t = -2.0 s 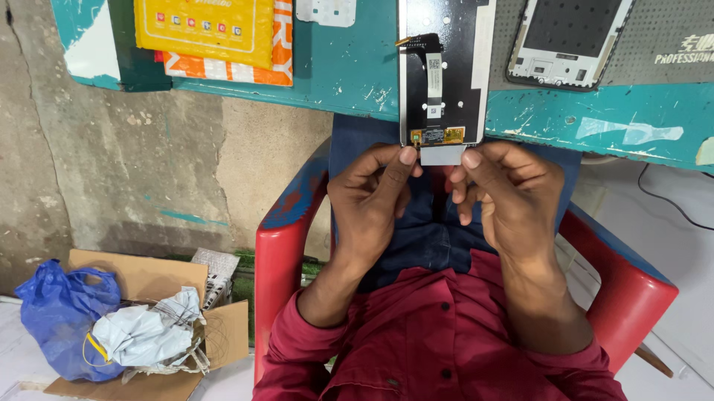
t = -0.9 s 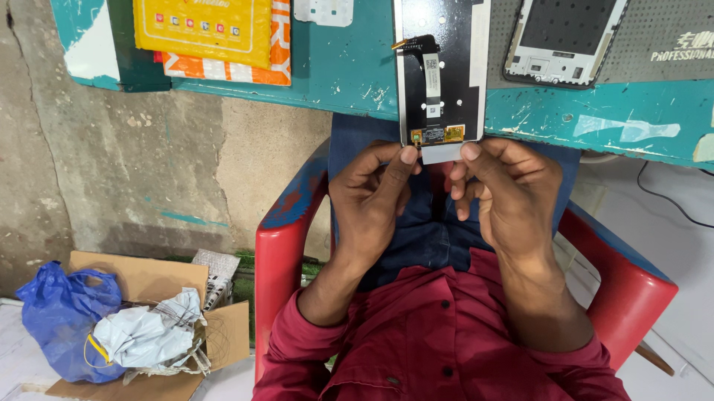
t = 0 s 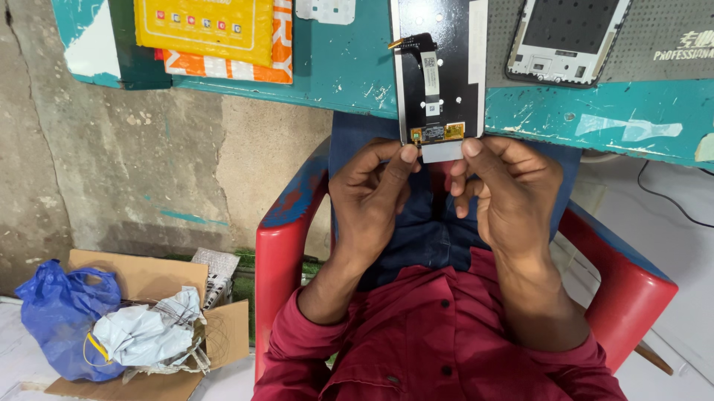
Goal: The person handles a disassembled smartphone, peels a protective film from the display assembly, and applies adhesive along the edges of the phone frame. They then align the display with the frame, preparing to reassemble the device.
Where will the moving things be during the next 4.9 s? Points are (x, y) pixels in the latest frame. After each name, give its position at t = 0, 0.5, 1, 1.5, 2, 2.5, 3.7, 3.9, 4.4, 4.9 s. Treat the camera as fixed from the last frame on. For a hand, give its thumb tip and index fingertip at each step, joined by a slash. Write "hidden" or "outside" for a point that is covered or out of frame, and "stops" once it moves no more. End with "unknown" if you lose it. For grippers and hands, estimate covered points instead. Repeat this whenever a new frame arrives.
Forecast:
left hand: (407, 155)/(417, 153) (408, 154)/(417, 152) (406, 155)/(417, 153) (424, 171)/(414, 141) (431, 167)/(416, 143) (422, 152)/(419, 146) (423, 138)/(416, 151) (419, 136)/(418, 152) (410, 134)/(416, 149) (406, 135)/(413, 151)
right hand: (475, 146)/(464, 152) (459, 158)/(448, 162) (462, 160)/(451, 162) (456, 165)/(500, 144) (451, 152)/(486, 124) (458, 141)/(489, 127) (463, 121)/(489, 125) (439, 136)/(486, 128) (434, 133)/(481, 125) (444, 121)/(481, 121)

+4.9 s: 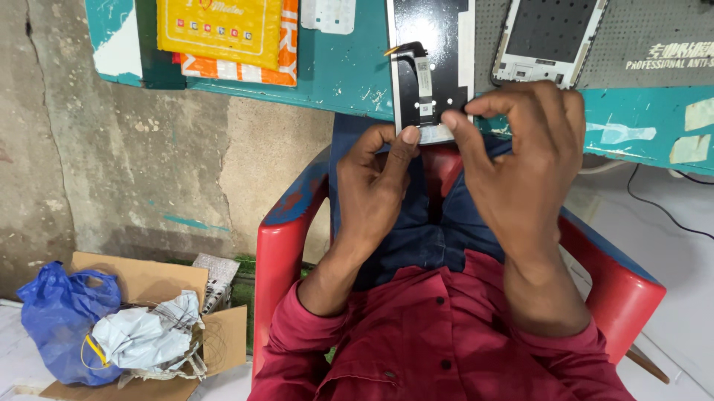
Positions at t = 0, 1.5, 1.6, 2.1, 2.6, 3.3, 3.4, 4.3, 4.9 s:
right hand: (445, 119)/(480, 118) (443, 126)/(484, 112) (451, 117)/(488, 106) (427, 136)/(478, 119) (430, 139)/(477, 123) (454, 135)/(495, 124) (448, 141)/(489, 127) (433, 143)/(473, 133) (437, 127)/(481, 123)

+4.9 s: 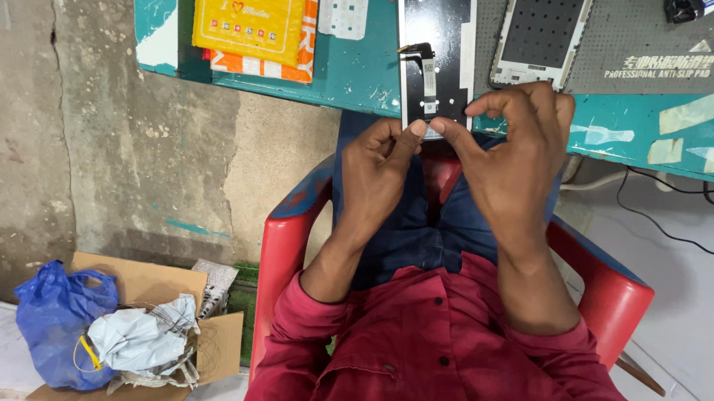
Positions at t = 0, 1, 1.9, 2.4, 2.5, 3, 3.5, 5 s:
right hand: (440, 128)/(479, 124) (451, 124)/(484, 128) (451, 120)/(482, 125) (450, 122)/(479, 121) (445, 121)/(478, 120) (465, 98)/(487, 114) (454, 115)/(488, 115) (469, 133)/(495, 113)

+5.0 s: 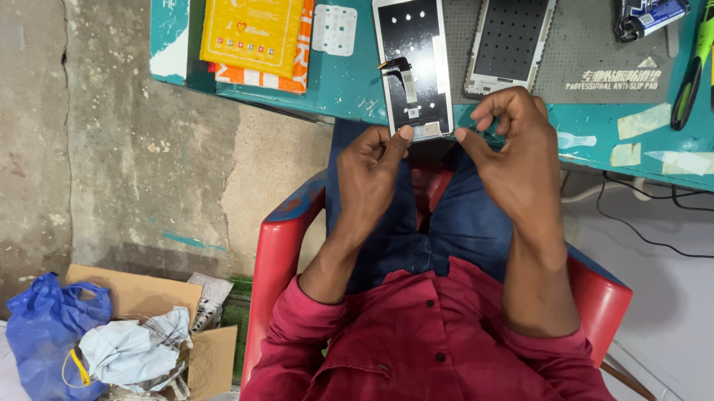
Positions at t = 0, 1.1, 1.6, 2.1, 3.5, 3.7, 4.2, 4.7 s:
phone display assembly: (413, 67) (414, 66) (411, 63) (409, 63) outside outside outside outside
left hand: (407, 129)/(407, 147) (406, 128)/(407, 149) (404, 128)/(405, 147) (403, 127)/(405, 143) (289, 46)/(308, 76) (259, 36)/(277, 71) (268, 38)/(274, 78) (270, 40)/(271, 49)
right hand: (455, 134)/(477, 116) (443, 118)/(471, 117) (433, 125)/(468, 118) (433, 134)/(468, 122) (467, 130)/(484, 131) stops

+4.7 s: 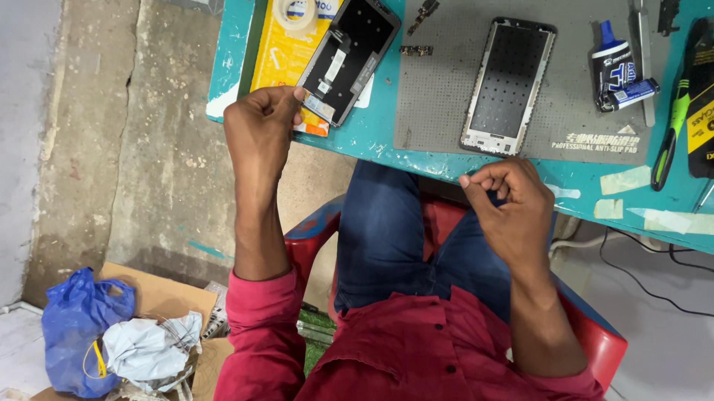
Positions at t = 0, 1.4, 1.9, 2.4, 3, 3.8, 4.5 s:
phone display assembly: (349, 60) (364, 61) stops
blue and white glue tube: (617, 76) (617, 76) (617, 76) (624, 76) (529, 200) (499, 194) (526, 217)
blue glue cap: (606, 30) (606, 30) (606, 30) (624, 31) (571, 227) (517, 161) (531, 178)
left hand: (299, 91)/(299, 98) (321, 109)/(319, 105) (462, 154)/(476, 128) (497, 159)/(499, 51) (516, 222)/(529, 169) (481, 201)/(495, 186) (504, 225)/(520, 225)
right hand: (463, 179)/(478, 180) (465, 173)/(480, 172) (561, 146)/(581, 141) (628, 113)/(629, 93) (518, 208)/(524, 194) (494, 221)/(498, 210) (501, 230)/(526, 197)

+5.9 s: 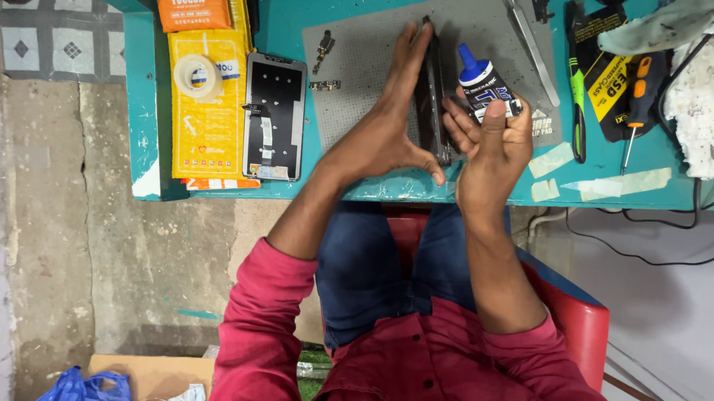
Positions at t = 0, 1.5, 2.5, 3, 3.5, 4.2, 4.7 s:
phone frame: (433, 91) (406, 125) stops
blue and white glue tube: (486, 91) (451, 224) (458, 223) (588, 152) (595, 157) (570, 160) (583, 165)
blue glue cap: (465, 53) (412, 233) (419, 225) (481, 98) (524, 81) (511, 84) (511, 84)
left hand: (442, 188)/(422, 31) (401, 234)/(413, 219) (422, 233)/(417, 225) (482, 110)/(472, 92) (490, 107)/(504, 82) (414, 156)/(424, 143) (492, 186)/(498, 164)
right hand: (499, 101)/(486, 92) (458, 223)/(450, 215) (462, 229)/(458, 210) (583, 157)/(577, 146) (582, 164)/(583, 150) (564, 163)/(565, 154) (583, 170)/(577, 159)

